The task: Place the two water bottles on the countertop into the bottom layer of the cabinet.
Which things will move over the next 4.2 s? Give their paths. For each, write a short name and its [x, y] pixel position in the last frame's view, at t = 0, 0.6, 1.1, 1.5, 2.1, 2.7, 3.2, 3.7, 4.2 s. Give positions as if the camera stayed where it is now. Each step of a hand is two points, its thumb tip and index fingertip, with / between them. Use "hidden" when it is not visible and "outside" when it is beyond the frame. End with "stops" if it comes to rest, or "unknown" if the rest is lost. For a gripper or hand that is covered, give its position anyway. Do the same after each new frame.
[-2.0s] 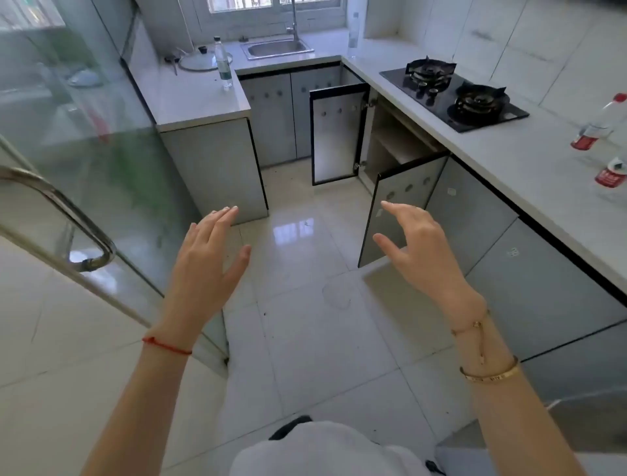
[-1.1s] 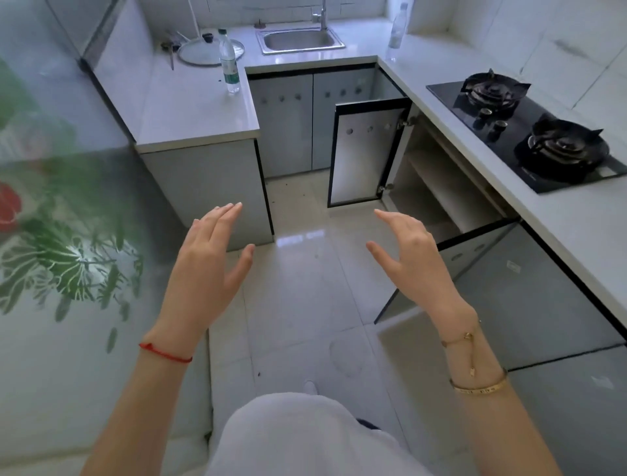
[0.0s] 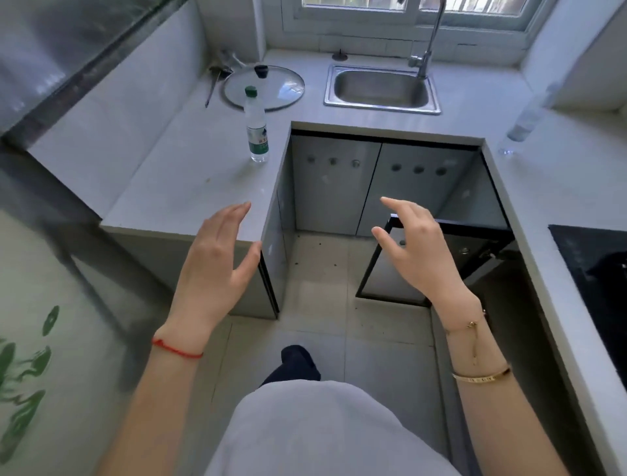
green-capped water bottle: [256, 127] [256, 127] [256, 127] [258, 132] [298, 112] [379, 101] [443, 90] [457, 96] [455, 96]
water bottle with pale lavender cap: [526, 122] [526, 122] [526, 122] [526, 122] [526, 122] [526, 122] [526, 122] [523, 122] [511, 126]
left hand: [257, 242]/[246, 203] [250, 121]/[240, 96] [253, 92]/[242, 70] [259, 97]/[257, 86] [299, 78]/[302, 70] [383, 67]/[392, 60] [452, 56]/[462, 49] [468, 60]/[480, 56] [466, 62]/[478, 56]
right hand: [377, 229]/[384, 200] [328, 115]/[331, 97] [319, 90]/[321, 77] [327, 82]/[328, 70] [355, 77]/[361, 67] [435, 85]/[448, 78] [532, 72]/[550, 63] [540, 90]/[553, 85] [521, 99]/[528, 97]

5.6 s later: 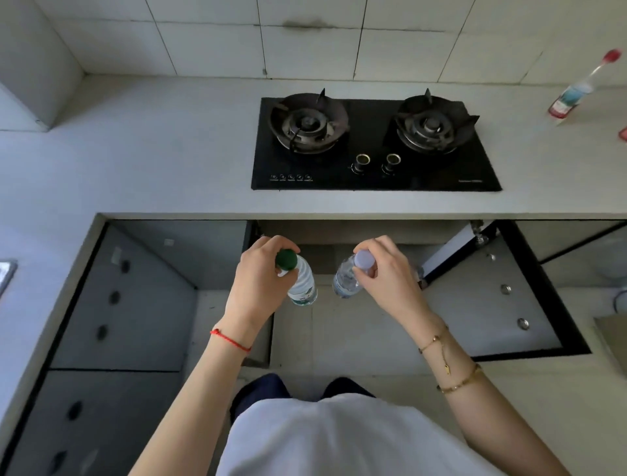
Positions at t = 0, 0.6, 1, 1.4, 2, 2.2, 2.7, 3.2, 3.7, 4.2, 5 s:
green-capped water bottle: [298, 279] [320, 255] [309, 265] [300, 267] [297, 264] [297, 261] [297, 261] [298, 261] [298, 261] [298, 261] hidden
water bottle with pale lavender cap: [351, 276] [343, 257] [327, 266] [312, 268] [308, 264] [307, 260] [308, 260] [310, 260] [310, 260] [310, 260] hidden
left hand: [291, 268]/[295, 250] [318, 250]/[320, 238] [305, 264]/[306, 256] [299, 265]/[300, 258] [296, 262]/[297, 254] [295, 259]/[296, 252] [295, 258]/[294, 249] [298, 262]/[296, 253] [307, 266]/[306, 255] [335, 269]/[333, 253] [429, 264]/[436, 245]
right hand: [356, 270]/[357, 257] [348, 248]/[347, 240] [332, 262]/[329, 255] [315, 265]/[312, 260] [310, 258]/[307, 257] [308, 255]/[306, 253] [308, 256]/[307, 249] [314, 260]/[313, 252] [334, 263]/[332, 250] [397, 266]/[398, 248] [513, 318]/[533, 299]

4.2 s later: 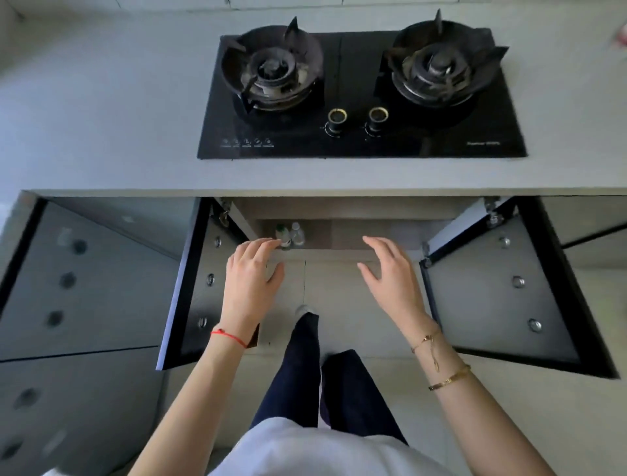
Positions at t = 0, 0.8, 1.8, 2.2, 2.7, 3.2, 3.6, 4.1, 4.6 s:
red-capped water bottle with picture label: [620, 36] [620, 36] [620, 36] [620, 36] [620, 36] [620, 36] [620, 36] outside outside
left hand: [278, 266]/[277, 245] [379, 278]/[393, 250] outside outside outside outside outside outside outside
right hand: [362, 263]/[366, 238] [501, 363]/[537, 338] outside outside outside outside outside outside outside

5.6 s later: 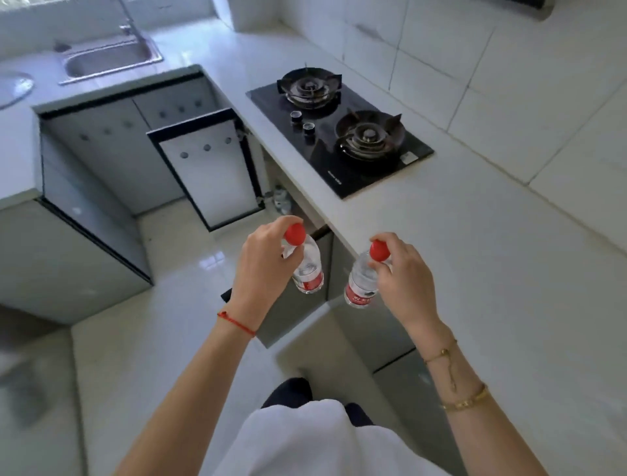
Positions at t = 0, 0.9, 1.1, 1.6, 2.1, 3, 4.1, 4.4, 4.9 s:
red-capped water bottle with picture label: [306, 261] [97, 235] [109, 216] [168, 157] [218, 156] [280, 214] [288, 210] stops
red-capped water bottle with red and white label: [364, 277] [148, 240] [155, 225] [191, 171] [233, 164] [286, 223] [295, 218] stops
left hand: [298, 245]/[302, 223] [59, 220]/[61, 202] [77, 197]/[81, 180] [149, 139]/[154, 130] [206, 141]/[214, 135] [277, 208]/[282, 203] [288, 205]/[294, 197] [283, 202]/[287, 194] [251, 178]/[257, 173]
right hand: [370, 262]/[373, 242] [130, 222]/[124, 208] [138, 205]/[133, 191] [179, 155]/[180, 144] [225, 150]/[231, 141] [284, 218]/[288, 212] [293, 211]/[301, 208] [290, 212]/[299, 209] [261, 187]/[271, 184]

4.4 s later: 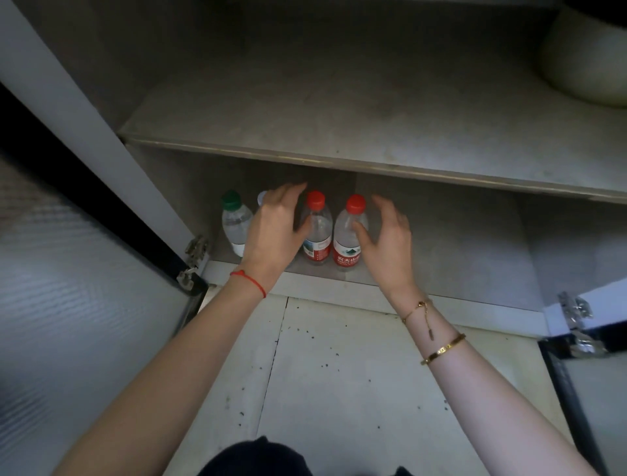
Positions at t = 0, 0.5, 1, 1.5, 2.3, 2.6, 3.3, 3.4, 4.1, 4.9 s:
left hand: [307, 217]/[301, 185] [245, 141]/[242, 87] unknown
right hand: [355, 223]/[370, 198] [382, 152]/[405, 91] unknown

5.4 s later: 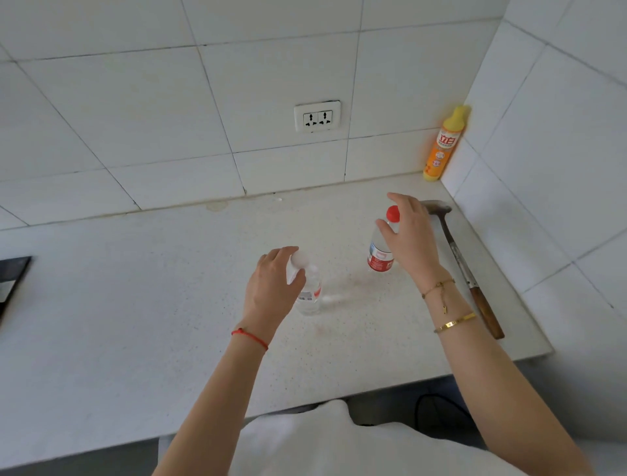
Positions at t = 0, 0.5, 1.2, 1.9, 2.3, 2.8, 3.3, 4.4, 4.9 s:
white-capped clear water bottle: [307, 286] [305, 287] [263, 333] outside outside hidden hidden outside outside
red-capped water bottle with blue and red label: [384, 243] [383, 245] [329, 304] [234, 448] outside outside outside outside outside
left hand: [301, 269]/[295, 247] [302, 272]/[303, 250] [257, 339]/[256, 311] outside outside unknown
right hand: [378, 220]/[389, 196] [386, 223]/[390, 206] [337, 291]/[330, 273] [224, 470]/[191, 467] outside unknown

